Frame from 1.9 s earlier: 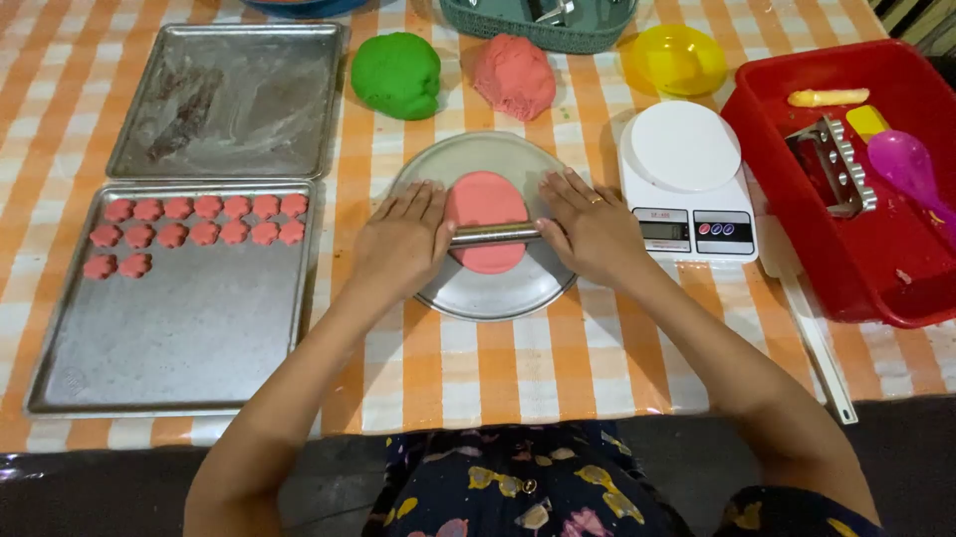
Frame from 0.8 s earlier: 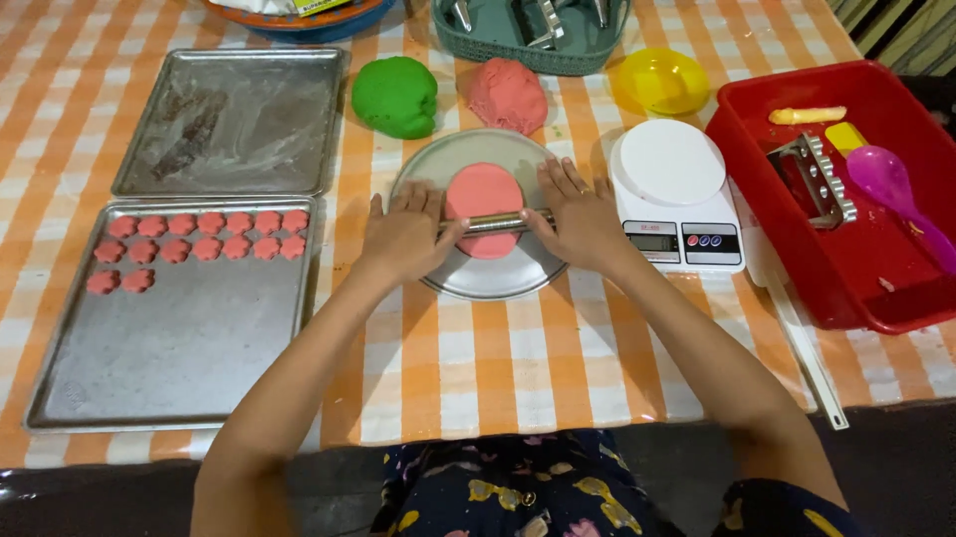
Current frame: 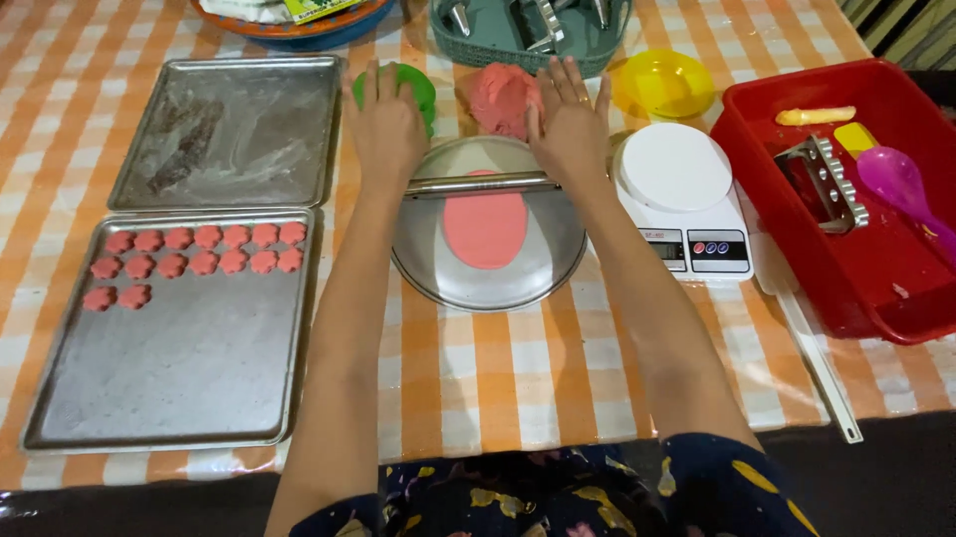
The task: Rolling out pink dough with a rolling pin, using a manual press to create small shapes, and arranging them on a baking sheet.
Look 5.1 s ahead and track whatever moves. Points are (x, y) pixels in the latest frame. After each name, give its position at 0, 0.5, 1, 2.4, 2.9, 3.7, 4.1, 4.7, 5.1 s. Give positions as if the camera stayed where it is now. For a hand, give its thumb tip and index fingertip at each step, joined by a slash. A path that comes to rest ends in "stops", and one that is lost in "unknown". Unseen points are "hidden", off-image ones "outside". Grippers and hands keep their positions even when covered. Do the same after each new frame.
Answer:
steel rolling pin: (481, 183) (483, 175) (481, 198) (495, 272) (836, 175) hidden hidden hidden hidden
metal cutter press with black handle: (822, 185) (822, 185) (822, 185) (822, 185) (822, 185) (822, 185) (817, 180) (516, 248) (484, 246)
round metal plate: (487, 222) (487, 222) (487, 222) (487, 222) (487, 228) (489, 256) stops
left hand: (405, 109)/(406, 97) (403, 70)/(409, 71) (438, 148)/(436, 119) (427, 238)/(437, 204) (471, 286)/(424, 206) (475, 322)/(423, 241) (474, 321)/(422, 242) (477, 325)/(424, 248) (478, 326)/(423, 250)
right hand: (532, 104)/(539, 69) (530, 82)/(534, 68) (521, 150)/(528, 123) (579, 271)/(570, 260) (865, 235)/(868, 251) (820, 191)/(816, 195) (816, 176)/(823, 172) (514, 216)/(515, 213) (478, 211)/(479, 212)

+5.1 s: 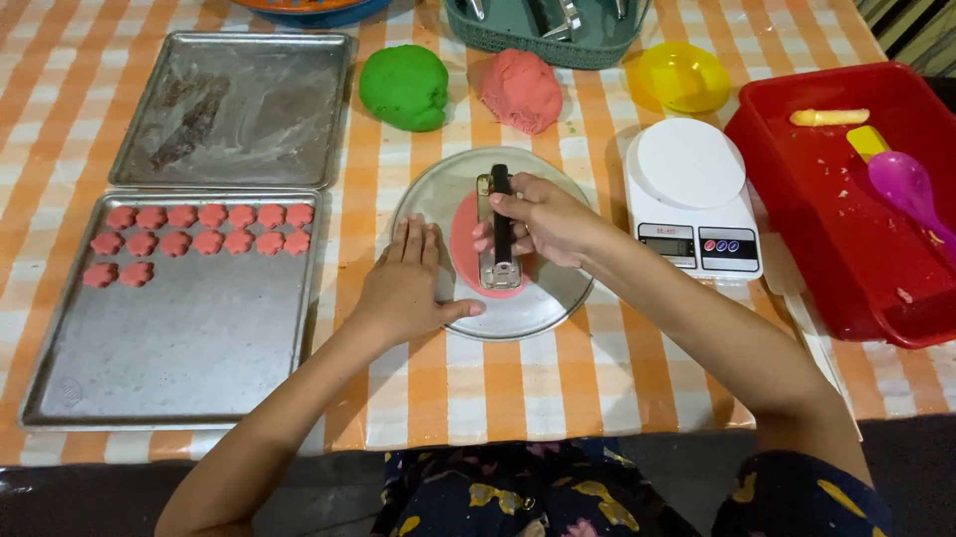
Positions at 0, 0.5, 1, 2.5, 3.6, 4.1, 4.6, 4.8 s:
metal cutter press with black handle: (499, 228) (497, 231) (502, 236) (495, 247) (501, 237) (495, 232) stops
pink dough scrap strip: hidden hidden hidden hidden hidden (520, 118) (540, 31) (537, 48)
left hand: (483, 311)/(429, 233) (479, 310)/(430, 231) (503, 211)/(507, 163) (592, 201)/(582, 136) (589, 195)/(583, 137) (556, 201)/(551, 194) (554, 213)/(554, 206) (550, 214)/(551, 206)
right hand: (487, 195)/(487, 197) (483, 203)/(485, 203) (499, 124)/(496, 134) (557, 125)/(562, 121) (533, 232)/(523, 214) (541, 99)/(540, 100) (562, 21)/(533, 36) (557, 34)/(550, 28)

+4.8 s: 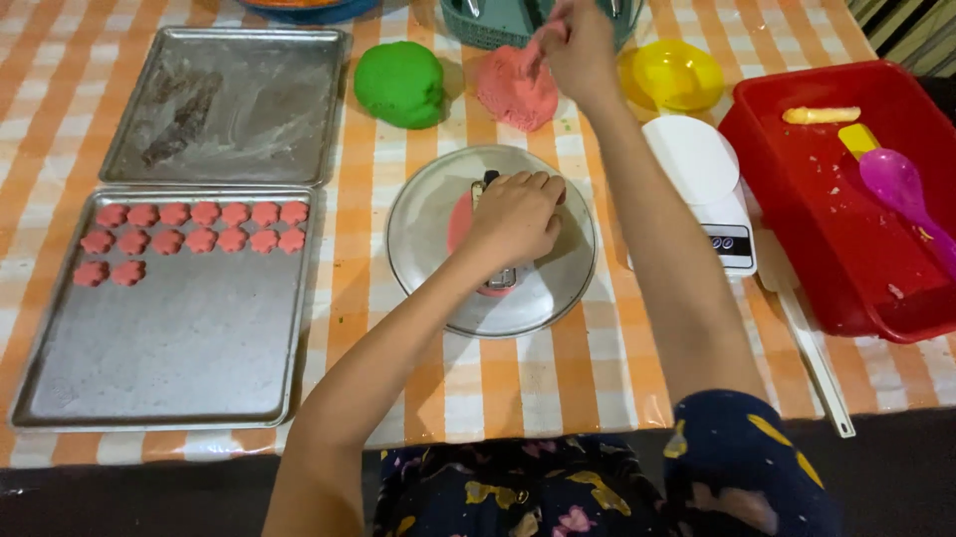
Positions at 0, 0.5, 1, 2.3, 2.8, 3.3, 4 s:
flat pink dough sheet: (462, 228) (462, 228) (462, 228) (461, 244) (458, 280) (500, 157) (533, 72)
pink dough scrap strip: (538, 48) (524, 81) (524, 81) (524, 81) (524, 81) (524, 81) hidden
left hand: (550, 215)/(551, 206) (535, 220)/(541, 224) (574, 274)/(574, 276) (448, 213)/(450, 210) (466, 297)/(459, 287) (468, 190)/(543, 112) (552, 54)/(537, 12)
right hand: (558, 34)/(551, 29) (497, 139)/(481, 142) (497, 184)/(469, 188) (495, 209)/(471, 191) (498, 206)/(474, 189) (498, 202)/(485, 182) (497, 208)/(479, 200)

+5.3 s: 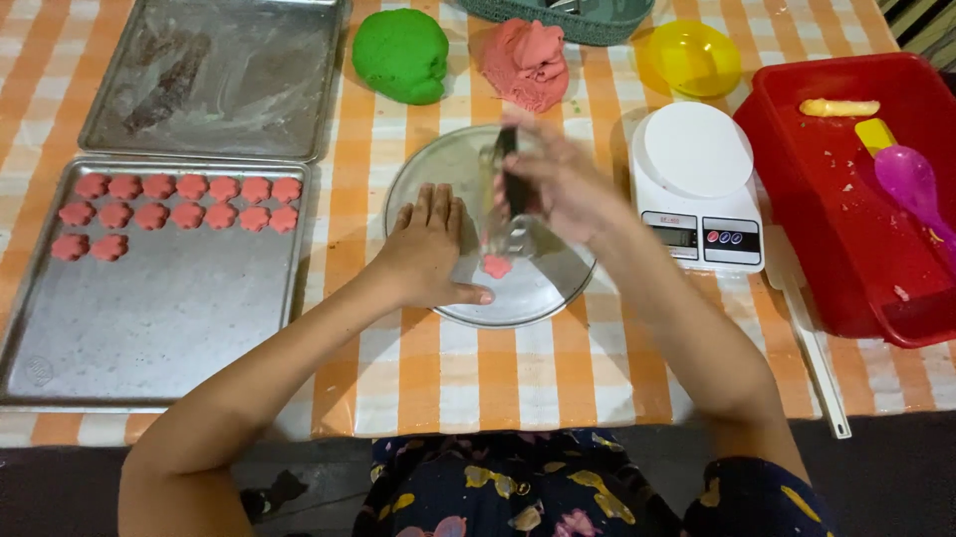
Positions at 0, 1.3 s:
metal cutter press with black handle: (509, 194) (851, 212)
left hand: (490, 304)/(453, 205) (474, 179)/(491, 179)
right hand: (504, 163)/(506, 115) (854, 195)/(835, 194)

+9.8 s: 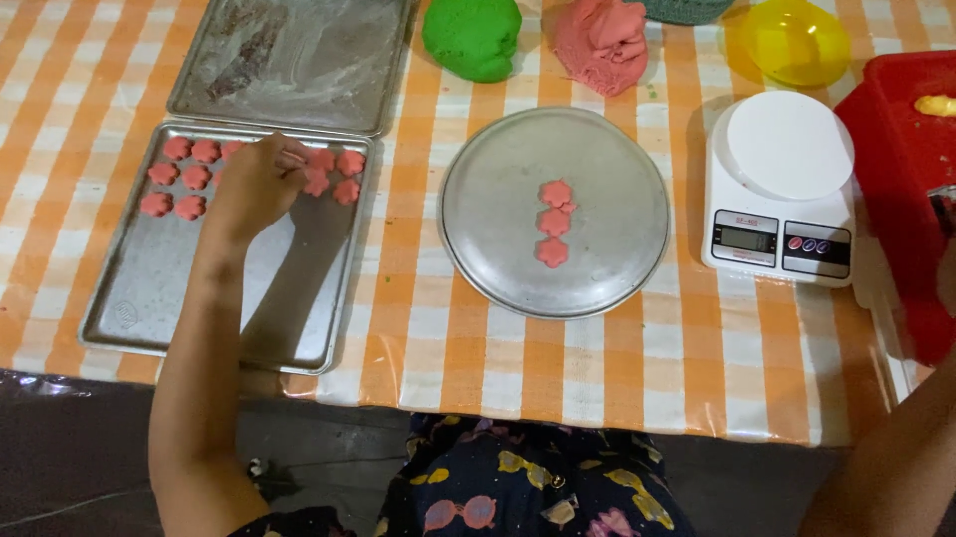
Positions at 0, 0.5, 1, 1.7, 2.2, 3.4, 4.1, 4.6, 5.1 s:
metal cutter press with black handle: hidden hidden hidden outside outside (955, 242) stops
pink dough flower: (290, 160) (293, 172) (219, 210) stops
pink dough flower: (556, 194) (556, 194) (556, 194) (556, 194) (554, 192) (255, 203) (247, 215) stops
left hand: (298, 176)/(307, 162) (305, 182)/(310, 177) (306, 177)/(315, 196) (530, 207)/(545, 205) (538, 184)/(565, 177) (252, 200)/(246, 189) (211, 212)/(225, 201) (253, 215)/(253, 211) (495, 229)/(507, 200)

